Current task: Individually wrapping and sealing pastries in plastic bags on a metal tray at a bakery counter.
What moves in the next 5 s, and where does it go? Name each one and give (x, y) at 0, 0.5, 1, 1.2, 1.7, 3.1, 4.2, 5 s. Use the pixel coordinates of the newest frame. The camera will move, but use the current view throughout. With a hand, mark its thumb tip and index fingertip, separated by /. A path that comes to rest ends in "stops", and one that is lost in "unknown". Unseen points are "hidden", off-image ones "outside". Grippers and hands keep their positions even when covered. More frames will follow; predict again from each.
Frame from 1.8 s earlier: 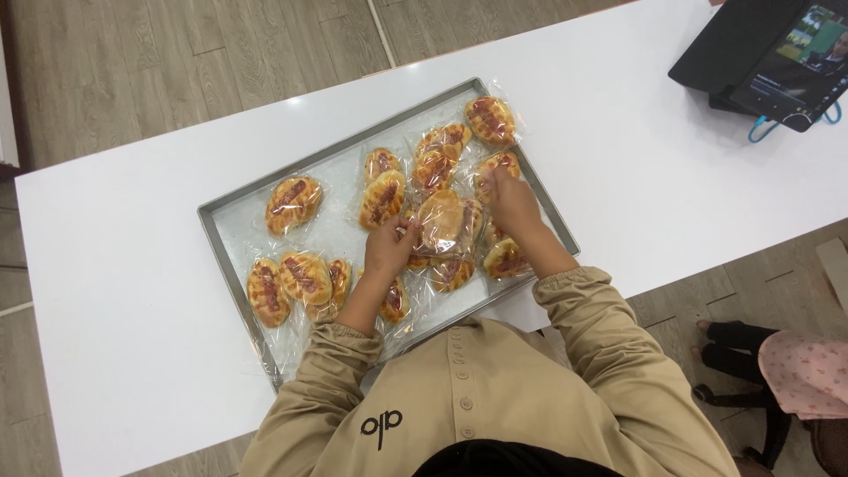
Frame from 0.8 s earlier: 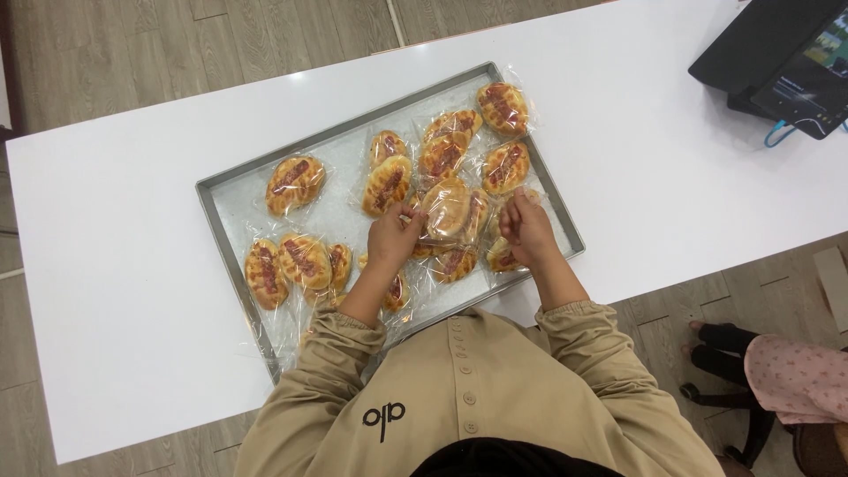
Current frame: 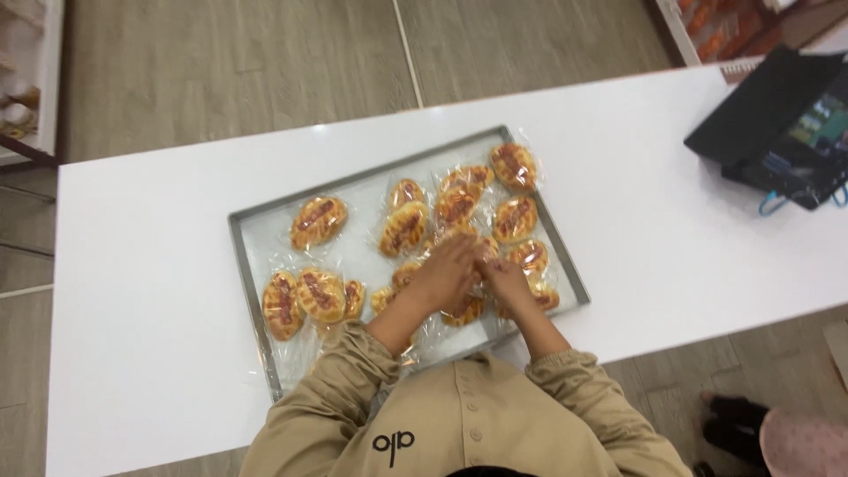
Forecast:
bagged sausage pastry: (460, 245) (458, 241) (348, 235) (342, 240) stops
bagged pale sausage pastry: (321, 294) (321, 294) (317, 297) (315, 299) (307, 300) (424, 304) (463, 294) (480, 313)
left hand: (479, 277)/(480, 250) (459, 275)/(460, 236) (312, 247)/(283, 238) (295, 297)/(276, 282) (304, 356)/(307, 360) (382, 299)/(380, 307) (457, 278)/(453, 268) (468, 311)/(474, 295)
right hand: (476, 260)/(481, 277) (573, 242)/(561, 269) (516, 254)/(507, 241) (487, 273)/(475, 250) (416, 328)/(420, 318) (474, 321)/(474, 318) (564, 270)/(578, 279) (522, 254)/(517, 254)

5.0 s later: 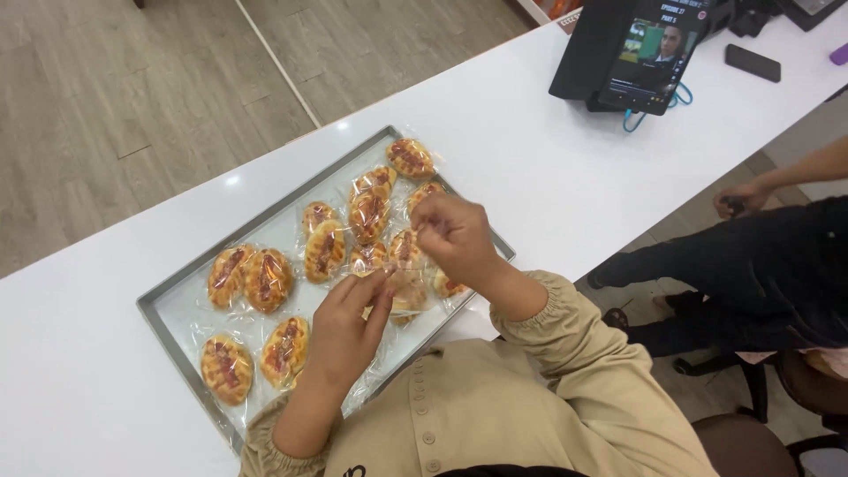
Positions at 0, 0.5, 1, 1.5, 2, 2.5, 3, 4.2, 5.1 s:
bagged pale sausage pastry: (405, 291) (396, 297) (397, 303) (401, 299) (374, 291) (334, 306) (370, 291) (364, 310) (389, 299)
left hand: (389, 293)/(389, 276) (392, 286)/(391, 265) (396, 293)/(395, 263) (398, 293)/(400, 270) (355, 286)/(356, 280) (305, 289)/(308, 288) (333, 309)/(324, 281) (320, 304)/(318, 294) (342, 305)/(350, 296)
right hand: (417, 224)/(413, 225) (398, 263)/(392, 256) (408, 265)/(406, 261) (405, 259)/(402, 261) (462, 178)/(462, 175) (352, 323)/(343, 276) (373, 271)/(367, 274) (416, 285)/(385, 276) (403, 273)/(398, 280)

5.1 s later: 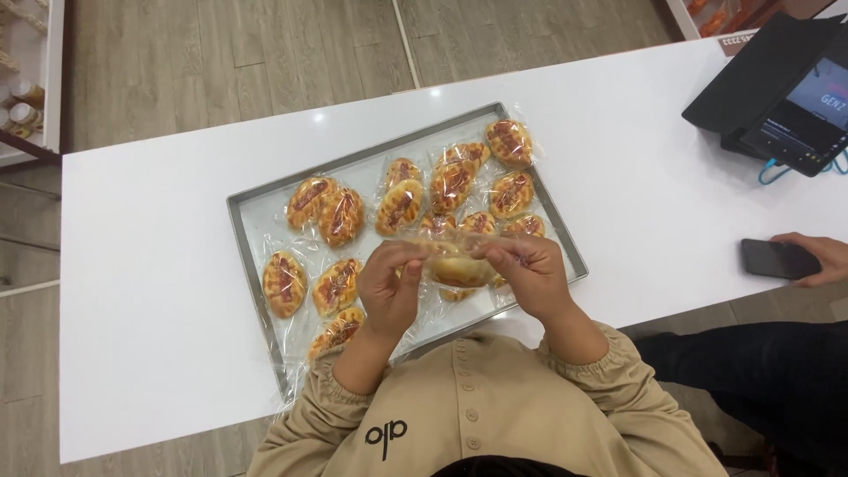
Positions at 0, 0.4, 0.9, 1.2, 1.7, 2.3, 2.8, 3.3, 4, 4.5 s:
bagged pale sausage pastry: (458, 269) (473, 279) (477, 265) (476, 268) (467, 253) (434, 234) stops
left hand: (418, 260)/(426, 253) (410, 270)/(417, 250) (443, 253)/(441, 248) (442, 252)/(441, 252) (445, 228)/(447, 223) (415, 252)/(419, 257) (410, 260)/(413, 267) (408, 262)/(410, 267) (407, 245)/(412, 254) (411, 249)/(410, 251)
right hand: (484, 249)/(477, 254) (500, 248)/(482, 255) (519, 243)/(500, 254) (523, 241)/(502, 254) (510, 218)/(498, 226) (467, 251)/(464, 256) (464, 232)/(467, 238) (428, 197)/(424, 192) (465, 237)/(464, 251) (461, 249)/(460, 264)

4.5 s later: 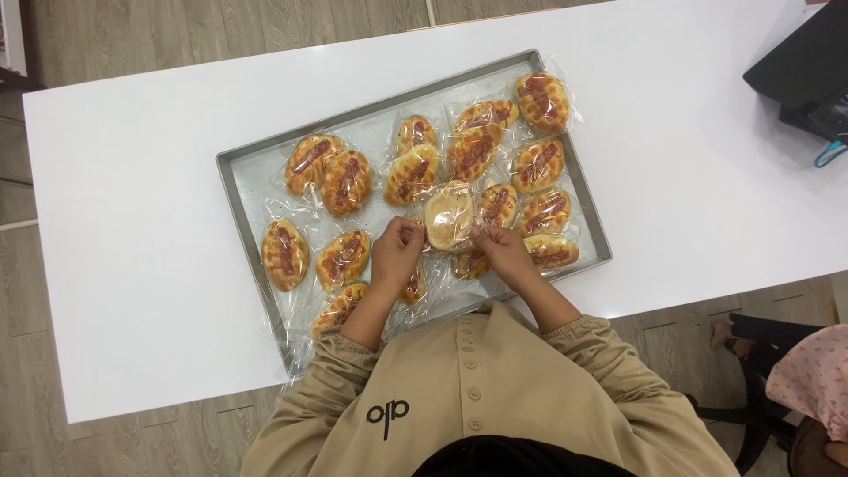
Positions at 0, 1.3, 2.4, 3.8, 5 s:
bagged pale sausage pastry: (449, 215) (287, 185) stops
bagged sausage pastry: (341, 309) (341, 309) (353, 321) (453, 259) (514, 313)
left hand: (422, 231)/(420, 232) (305, 244)/(286, 230) (369, 341)/(343, 325) (430, 224)/(435, 205) (454, 288)/(458, 274)
right hand: (476, 230)/(473, 246) (537, 196)/(525, 215) (440, 273)/(445, 272) (446, 288)/(445, 259) (582, 301)/(580, 302)

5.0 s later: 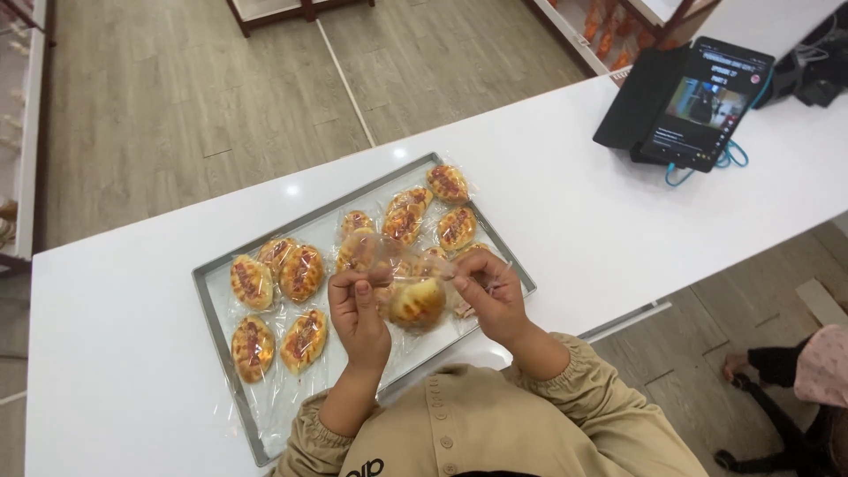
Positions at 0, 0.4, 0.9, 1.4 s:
bagged sausage pastry: (416, 302) (456, 287) (487, 285) (528, 293)
left hand: (359, 283)/(365, 278) (430, 277)/(430, 268) (455, 277)/(452, 269) (473, 278)/(471, 277)
right hand: (458, 278)/(460, 281) (482, 268)/(486, 267) (512, 232)/(500, 237) (484, 251)/(489, 267)

